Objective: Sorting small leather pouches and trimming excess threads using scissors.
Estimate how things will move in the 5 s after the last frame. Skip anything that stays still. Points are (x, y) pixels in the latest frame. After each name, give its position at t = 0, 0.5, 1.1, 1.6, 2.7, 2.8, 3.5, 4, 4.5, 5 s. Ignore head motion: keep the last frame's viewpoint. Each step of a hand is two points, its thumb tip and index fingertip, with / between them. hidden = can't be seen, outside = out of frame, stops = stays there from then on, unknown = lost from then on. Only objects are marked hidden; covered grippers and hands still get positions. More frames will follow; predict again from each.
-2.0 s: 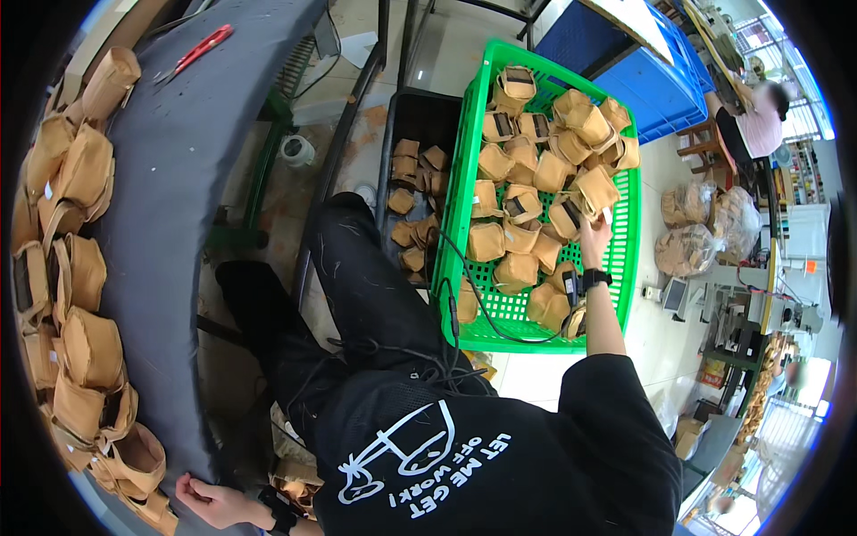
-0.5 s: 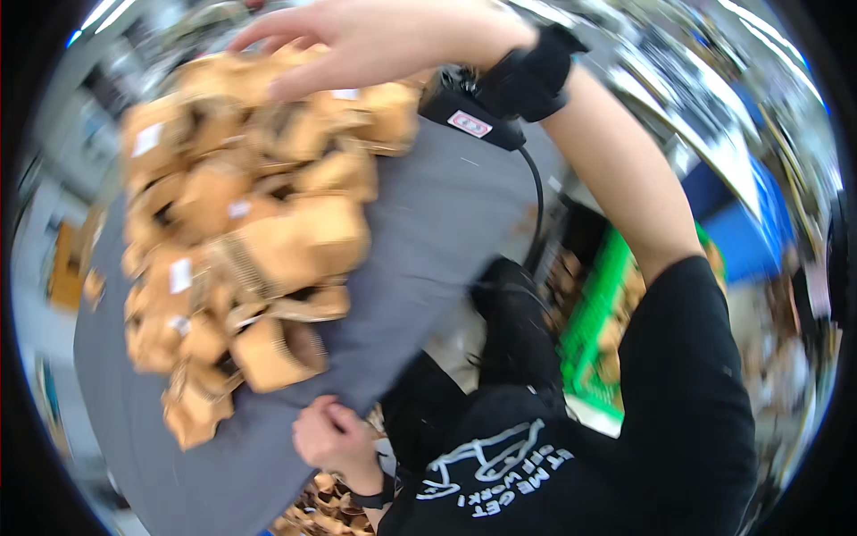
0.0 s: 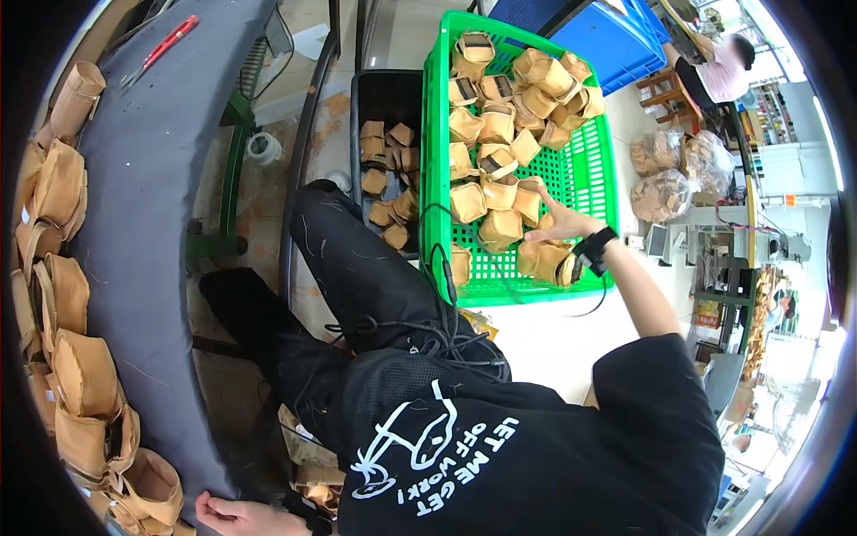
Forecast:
bunch of tan leather pouches: (512, 212) (495, 216) (492, 214) (493, 206) hidden hidden hidden hidden hidden hidden
bunch of tan leather pouches: hidden hidden hidden hidden hidden hidden hidden (502, 263) (503, 258) (489, 241)
left hand: (200, 502)/(206, 494) (201, 506)/(207, 498) (201, 510)/(207, 501) (211, 515)/(209, 507) (236, 485)/(231, 482) (239, 484)/(233, 482) (236, 483)/(232, 479) (203, 505)/(208, 493) (202, 509)/(206, 495) (203, 512)/(206, 496)
right hand: (528, 239)/(538, 181) (488, 229)/(500, 186) (479, 249)/(489, 205) (479, 232)/(494, 203) unknown

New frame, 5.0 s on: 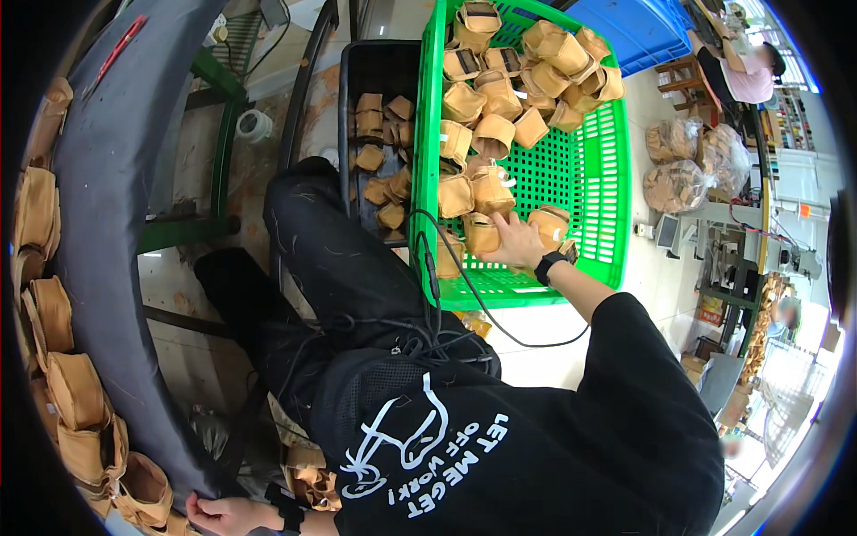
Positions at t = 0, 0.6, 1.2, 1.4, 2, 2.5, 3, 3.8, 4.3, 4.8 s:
bunch of tan leather pouches: (486, 232) (494, 228) (465, 209) (465, 203) (541, 63) hidden hidden hidden hidden hidden
bunch of tan leather pouches: (550, 234) (550, 234) (550, 234) (550, 234) hidden hidden hidden (525, 243) (507, 245) (534, 241)
left hand: (188, 508)/(192, 492) (190, 506)/(195, 492) (189, 506)/(195, 495) (194, 509)/(199, 496) (220, 479)/(213, 475) (214, 476)/(204, 477) (220, 486)/(212, 479) (191, 509)/(192, 496) (196, 507)/(188, 496) (191, 501)/(197, 483)
right hand: (482, 260)/(493, 217) (500, 255)/(507, 211) (473, 240)/(443, 205) (469, 217)/(448, 191) (556, 135)/(610, 28) unknown

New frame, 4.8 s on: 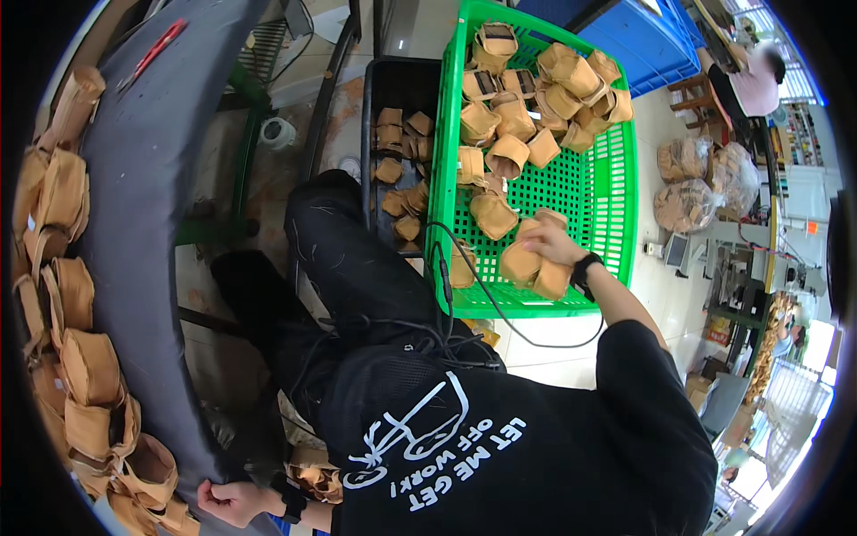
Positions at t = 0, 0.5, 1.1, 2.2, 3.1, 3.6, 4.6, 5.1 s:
bunch of tan leather pouches: (536, 257) (401, 84) (81, 437) hidden hidden hidden hidden (72, 424)
bunch of tan leather pouches: (572, 72) hidden hidden (567, 85) (569, 93) (561, 80) (573, 27) outside
left hand: (202, 498)/(208, 482) (231, 482)/(229, 479) (240, 477)/(230, 476) (219, 511)/(221, 504) (222, 492)/(221, 486) outside (346, 402)/(334, 404) (338, 449)/(334, 451)
right hand: (525, 250)/(519, 241) outside unknown

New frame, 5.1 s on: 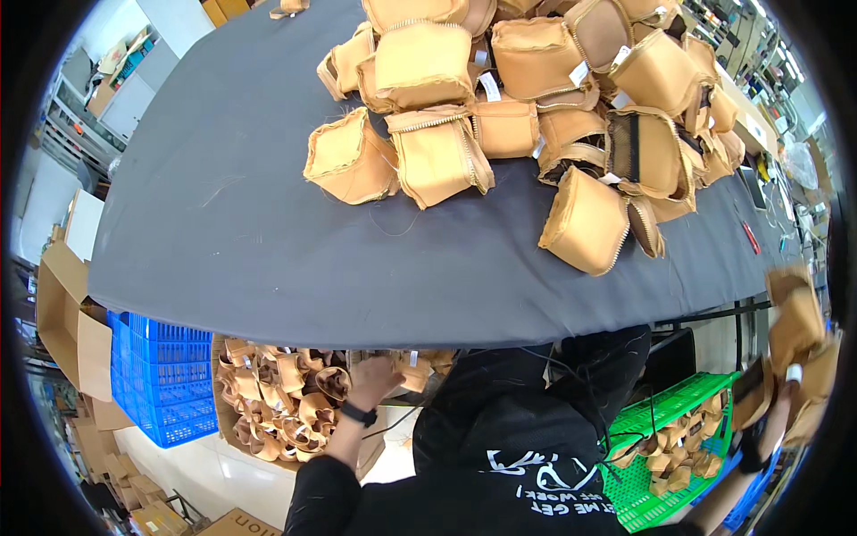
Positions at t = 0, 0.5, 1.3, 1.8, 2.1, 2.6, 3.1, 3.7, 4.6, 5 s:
bunch of tan leather pouches: (793, 355) (446, 79) (449, 147) (433, 97) (430, 135) stops
tan leather pouch: (416, 370) (228, 223) (350, 274) (331, 182) (325, 188) (343, 191) stops
bunch of tan leather pouches: (700, 414) (700, 414) (700, 414) (700, 414) (700, 414) (700, 414) (696, 416) (686, 411) (783, 367) (776, 76)
left hand: (400, 378)/(389, 369) (166, 278)/(174, 284) (262, 129)/(266, 151) (307, 190)/(297, 158) (289, 197)/(291, 160) (367, 265)/(350, 240) (649, 275)/(637, 261) (677, 292)/(652, 271) (634, 303)/(646, 295) (641, 324)/(655, 310)
right hand: (771, 384)/(780, 367) (465, 97)/outside (360, 222)/(326, 187) (367, 143)/(335, 114) (376, 244)/(357, 232) (709, 400)/(712, 384) (691, 421)/(698, 431) (680, 401)/(686, 413) (789, 387)/(795, 379) unknown

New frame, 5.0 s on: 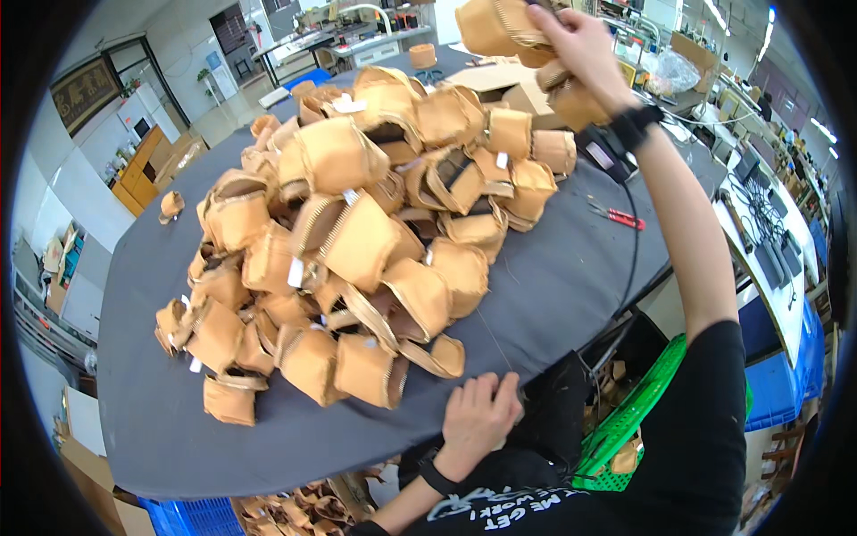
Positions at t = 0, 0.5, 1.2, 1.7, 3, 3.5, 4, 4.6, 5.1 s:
bunch of tan leather pouches: (529, 47) (490, 104) (490, 104) (490, 104) (490, 104) (490, 104) (490, 104) hidden hidden
bunch of tan leather pouches: (699, 348) (699, 348) (699, 348) (697, 344) (693, 346) (695, 358) (754, 347) (393, 42) (273, 144)
left hand: (506, 393)/(511, 377) (497, 392)/(496, 383) (509, 374)/(490, 376) (506, 374)/(468, 378) (511, 376)/(467, 379) (519, 372)/(479, 375) (480, 391)/(480, 386) (519, 405)/(516, 377) (517, 411)/(520, 383)
right hand: (532, 18)/(557, 41) (466, 61)/(475, 47) (694, 400)/(716, 390) (684, 346)/(703, 348) (680, 344)/(692, 358) (686, 361)/(692, 371) (762, 357)/(745, 347) outside (274, 140)/(283, 130)

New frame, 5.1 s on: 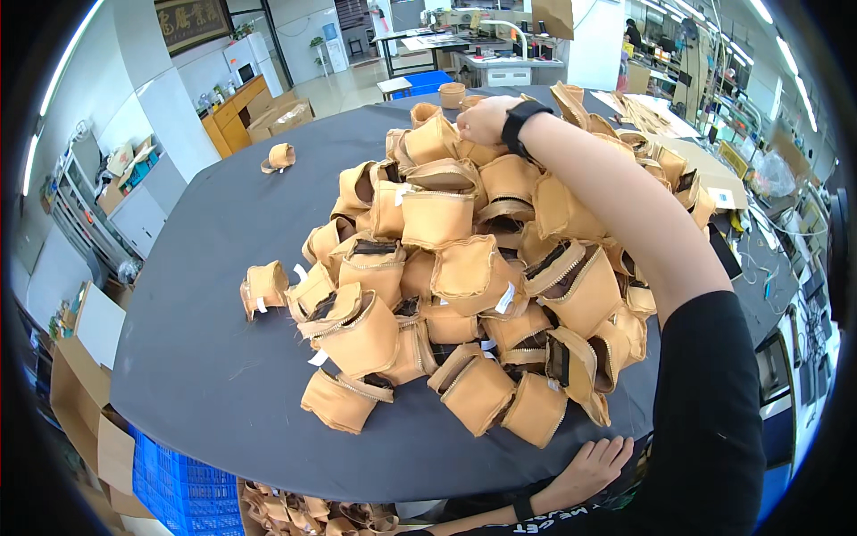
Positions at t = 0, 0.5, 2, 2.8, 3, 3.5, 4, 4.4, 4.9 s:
bunch of tan leather pouches: hidden hidden (721, 509) (714, 506) (715, 510) (702, 480) (713, 465) (711, 454) (710, 457)
left hand: (613, 461)/(627, 436) (598, 452)/(613, 436) (631, 442)/(599, 426) stops
right hand: (461, 132)/(467, 124) (787, 236)/(750, 174) (702, 501)/(704, 514) (701, 507)/(714, 509) (698, 510)/(707, 515) (679, 490)/(697, 483) (694, 485)/(722, 473) (702, 455)/(715, 456) (684, 462)/(714, 460)

